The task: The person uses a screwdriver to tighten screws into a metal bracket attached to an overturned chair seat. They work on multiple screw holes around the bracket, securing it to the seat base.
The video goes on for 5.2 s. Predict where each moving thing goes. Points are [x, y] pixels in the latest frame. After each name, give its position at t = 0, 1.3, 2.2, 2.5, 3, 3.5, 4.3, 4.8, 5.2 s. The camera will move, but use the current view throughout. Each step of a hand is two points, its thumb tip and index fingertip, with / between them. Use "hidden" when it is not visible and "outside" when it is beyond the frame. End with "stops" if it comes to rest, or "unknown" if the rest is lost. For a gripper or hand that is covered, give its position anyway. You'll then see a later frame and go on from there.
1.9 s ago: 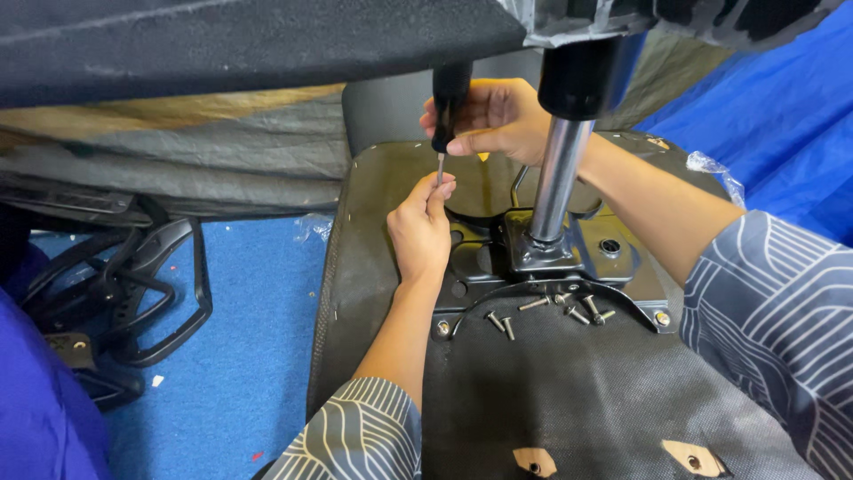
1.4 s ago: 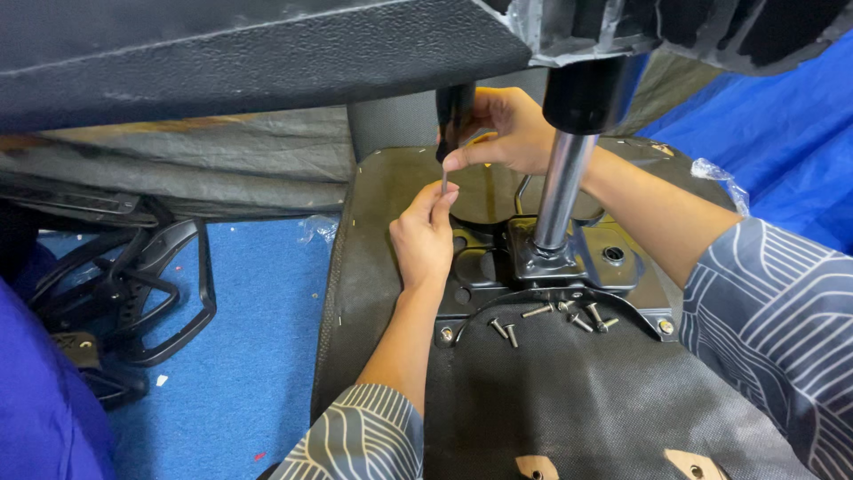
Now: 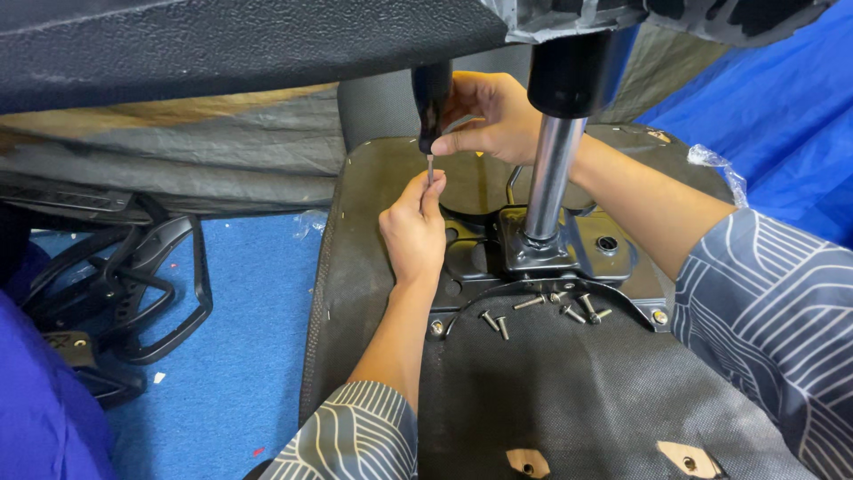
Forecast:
right hand: [437, 153]/[421, 110] [438, 155]/[412, 112] [438, 164]/[416, 89] [435, 153]/[409, 118] [434, 165]/[419, 120] [436, 159]/[411, 123] [439, 163]/[422, 131] [443, 155]/[423, 118] [436, 157]/[418, 125]

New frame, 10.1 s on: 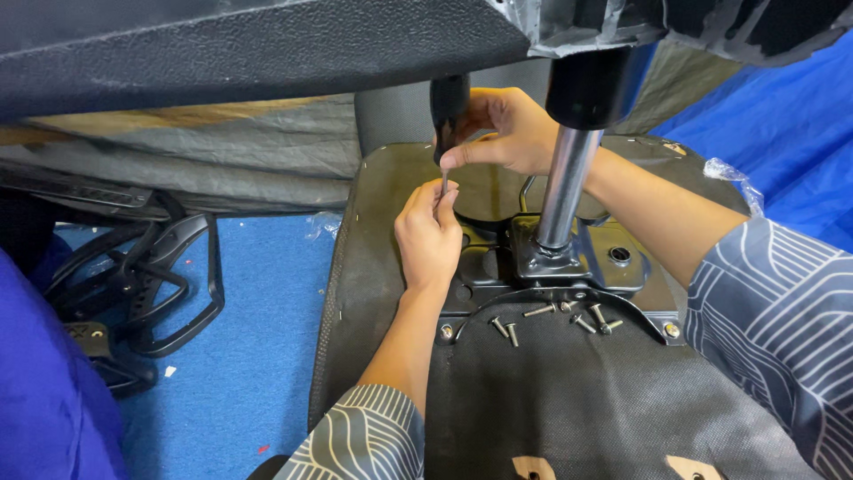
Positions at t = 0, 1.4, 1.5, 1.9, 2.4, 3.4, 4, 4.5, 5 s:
right hand: [448, 165]/[435, 130] [453, 166]/[431, 137] [453, 165]/[433, 137] [457, 158]/[429, 114] [454, 163]/[436, 124] [458, 176]/[443, 140] [447, 166]/[443, 133] [452, 160]/[434, 124] [458, 172]/[443, 134]

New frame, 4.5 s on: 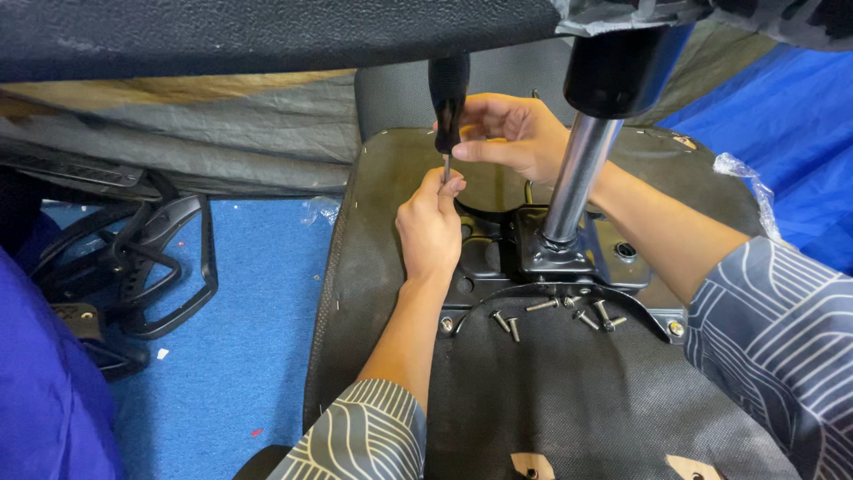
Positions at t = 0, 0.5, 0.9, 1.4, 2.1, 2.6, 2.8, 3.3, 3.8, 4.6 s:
black-handled screwdriver: [448, 120] [470, 125] [468, 125] [480, 123] [454, 130] [449, 132] [455, 130] [453, 126] [460, 122] [446, 117]
right hand: [461, 152]/[443, 114] [467, 166]/[452, 126] [467, 164]/[455, 130] [473, 163]/[448, 121] [461, 158]/[436, 110] [454, 165]/[439, 128] [454, 164]/[443, 126] [455, 155]/[441, 117] [467, 145]/[435, 89] [468, 141]/[438, 81]

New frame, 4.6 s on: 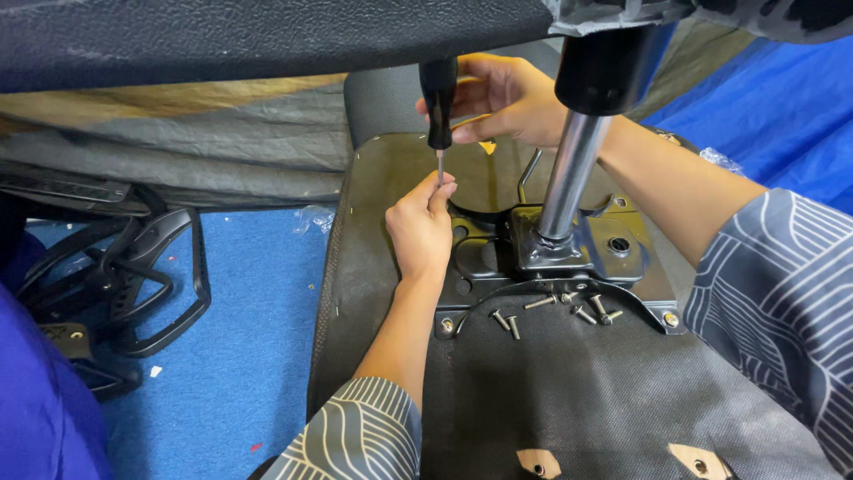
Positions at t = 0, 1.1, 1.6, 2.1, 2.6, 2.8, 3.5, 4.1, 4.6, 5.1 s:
left hand: [449, 185]/[444, 176] [446, 179]/[446, 174] [442, 176]/[443, 166] [444, 175]/[442, 169] [448, 179]/[439, 164] [445, 176]/[443, 169] [453, 177]/[435, 156] [447, 180]/[449, 175] [448, 179]/[445, 175] [447, 175]/[453, 174]
right hand: [461, 140]/[430, 82] [444, 153]/[421, 113] [440, 155]/[421, 111] [444, 160]/[421, 111] [443, 148]/[421, 104] [443, 156]/[424, 122] [445, 154]/[422, 106] [449, 149]/[423, 105] [444, 158]/[433, 119] [460, 149]/[433, 108]

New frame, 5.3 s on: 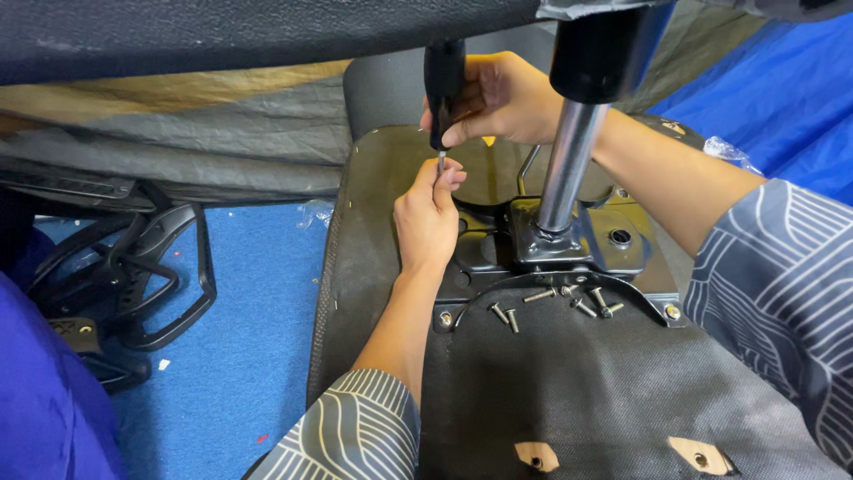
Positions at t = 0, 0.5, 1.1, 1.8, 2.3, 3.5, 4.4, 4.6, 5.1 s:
black-handled screwdriver: [441, 113] [443, 115] [458, 118] [442, 115] [443, 111] [432, 110] [454, 105] [438, 107] [447, 110]
left hand: [447, 168]/[452, 167] [451, 167]/[450, 161] [446, 174]/[453, 159] [442, 174]/[453, 167] [444, 176]/[457, 170] [405, 106]/[442, 143] [447, 176]/[445, 170] [445, 176]/[446, 172] [449, 179]/[453, 176]
right hand: [447, 142]/[426, 105] [448, 146]/[433, 102] [459, 160]/[435, 120] [450, 143]/[432, 110] [446, 144]/[423, 92] [447, 133]/[407, 79] [456, 133]/[446, 87] [456, 135]/[435, 86] [454, 138]/[432, 109]

